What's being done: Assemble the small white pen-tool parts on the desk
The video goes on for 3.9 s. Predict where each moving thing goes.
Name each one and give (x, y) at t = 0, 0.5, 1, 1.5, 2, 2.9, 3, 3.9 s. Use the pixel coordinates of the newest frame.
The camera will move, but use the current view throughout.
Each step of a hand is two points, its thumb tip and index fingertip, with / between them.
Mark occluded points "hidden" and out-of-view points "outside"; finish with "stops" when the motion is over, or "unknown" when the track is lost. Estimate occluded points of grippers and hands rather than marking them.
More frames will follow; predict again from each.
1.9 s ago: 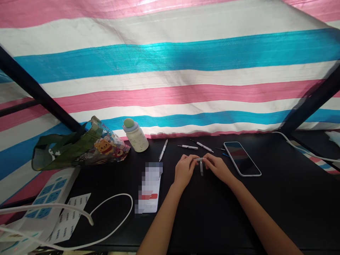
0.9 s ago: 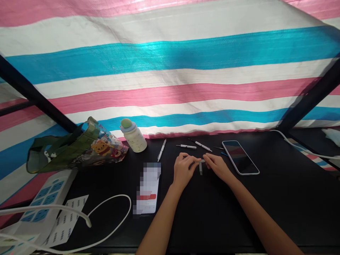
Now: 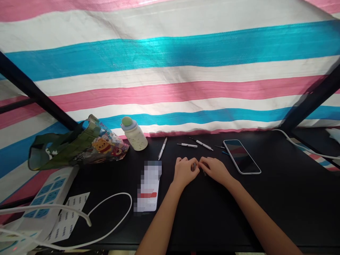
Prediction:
white pen tool with grey grip: (193, 166) (194, 163) (204, 167) stops
white pen tool with grey grip: (204, 170) (203, 160) (201, 156) stops
left hand: (197, 167)/(198, 167) (196, 161)/(198, 162) (197, 160)/(200, 157) (195, 158)/(197, 158) stops
right hand: (200, 164)/(202, 168) (202, 161)/(200, 154) (207, 153)/(207, 159) (202, 159)/(203, 157) (204, 158)/(204, 159) (205, 159)/(205, 158) (205, 158)/(205, 157) (204, 157)/(204, 159)

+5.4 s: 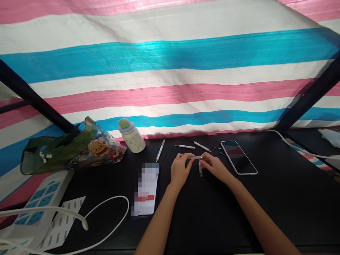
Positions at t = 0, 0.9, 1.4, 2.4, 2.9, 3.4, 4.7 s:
white pen tool with grey grip: (195, 157) (190, 161) (189, 164) (197, 161) stops
left hand: (192, 160)/(194, 157) (191, 162)/(193, 160) (192, 167)/(194, 164) (196, 163)/(196, 159) (194, 161)/(197, 156) (192, 159)/(195, 158) (192, 158)/(194, 161)
right hand: (200, 161)/(201, 162) (201, 165)/(199, 161) (200, 165)/(196, 164) (201, 161)/(199, 157) (204, 155)/(204, 163) (202, 159)/(200, 157) (201, 161)/(201, 160)

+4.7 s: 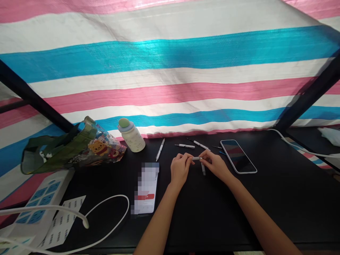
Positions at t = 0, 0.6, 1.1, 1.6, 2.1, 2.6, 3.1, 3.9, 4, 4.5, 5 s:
white pen tool with grey grip: (203, 169) (203, 169) (203, 169) (203, 169) (203, 169) (203, 169) (203, 169) (203, 169) (203, 169) (204, 164) (198, 158)
white pen tool with grey grip: (196, 158) (195, 159) (194, 159) (196, 159) (197, 159) (196, 158) (198, 157) (194, 164) (193, 166) (193, 164) (195, 168)
left hand: (192, 157)/(194, 160) (190, 156)/(191, 163) (190, 156)/(192, 162) (191, 157)/(194, 163) (192, 157)/(195, 161) (190, 157)/(195, 155) (192, 159)/(197, 156) (196, 167)/(199, 164) (196, 167)/(198, 167) (197, 165)/(198, 163) (196, 161)/(198, 158)
right hand: (201, 160)/(200, 159) (201, 161)/(201, 159) (200, 162)/(200, 160) (201, 158)/(202, 165) (202, 157)/(204, 165) (200, 159)/(202, 164) (203, 157)/(205, 165) (203, 161)/(203, 161) (202, 163)/(202, 163) (204, 160)/(200, 156) (202, 156)/(204, 162)

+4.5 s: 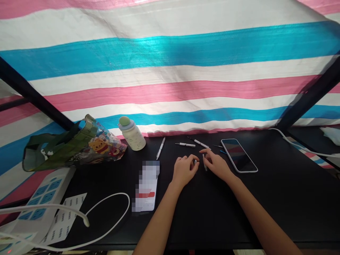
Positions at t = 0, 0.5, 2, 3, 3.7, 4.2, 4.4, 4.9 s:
white pen tool with grey grip: (205, 162) (198, 156) (197, 158) (197, 157) (198, 156) (198, 156) (199, 158) (200, 158)
right hand: (204, 159)/(201, 155) (203, 154)/(204, 161) (201, 161)/(201, 157) (202, 160)/(202, 158) (201, 159)/(201, 160) (202, 158)/(202, 159) (203, 156)/(206, 164) (203, 157)/(205, 164)

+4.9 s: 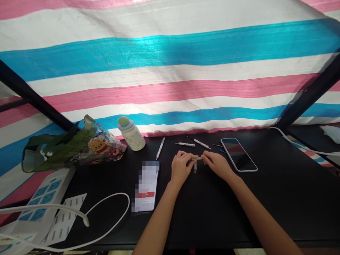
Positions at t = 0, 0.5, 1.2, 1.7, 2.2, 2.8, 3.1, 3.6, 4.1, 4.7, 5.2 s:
white pen tool with grey grip: (199, 158) (197, 157) (204, 160) (206, 166) (199, 168) stops
white pen tool with grey grip: (195, 166) (195, 166) (195, 165) (195, 164) (197, 159) (196, 158) (198, 162) (194, 159) stops
left hand: (195, 161)/(198, 158) (195, 161)/(196, 157) (203, 166)/(202, 162) (195, 166)/(198, 163) (195, 162)/(197, 160) (191, 157)/(196, 158) (193, 157)/(197, 159) (189, 156)/(194, 157) stops
right hand: (202, 157)/(205, 163) (202, 156)/(201, 158) (205, 152)/(204, 157) (202, 157)/(205, 160) (203, 156)/(203, 157) (200, 157)/(199, 159) (200, 157)/(204, 164) (198, 160)/(197, 160) stops

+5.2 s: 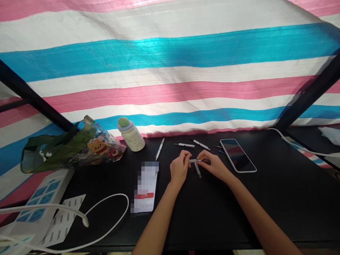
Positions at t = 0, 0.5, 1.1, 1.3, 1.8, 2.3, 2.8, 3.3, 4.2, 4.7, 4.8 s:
white pen tool with grey grip: (198, 170) (198, 170) (198, 170) (198, 170) (198, 170) (198, 170) (199, 169) (202, 166) (205, 167) stops
white pen tool with grey grip: (193, 161) (193, 161) (195, 160) (198, 160) (198, 161) (198, 160) (188, 162) (191, 164) (199, 156) stops
left hand: (189, 156)/(191, 157) (190, 156)/(192, 157) (190, 157)/(193, 156) (193, 158)/(195, 156) (196, 161)/(197, 157) (198, 164)/(199, 157) (191, 164)/(193, 159) (194, 165)/(195, 164) (193, 158)/(195, 156) stops
right hand: (198, 163)/(198, 160) (197, 163)/(197, 161) (199, 159)/(200, 164) (202, 156)/(203, 165) (201, 156)/(205, 164) (202, 156)/(203, 161) (198, 171)/(197, 169) (204, 165)/(201, 166) (204, 154)/(206, 162) (202, 157)/(201, 155) (203, 155)/(202, 156)

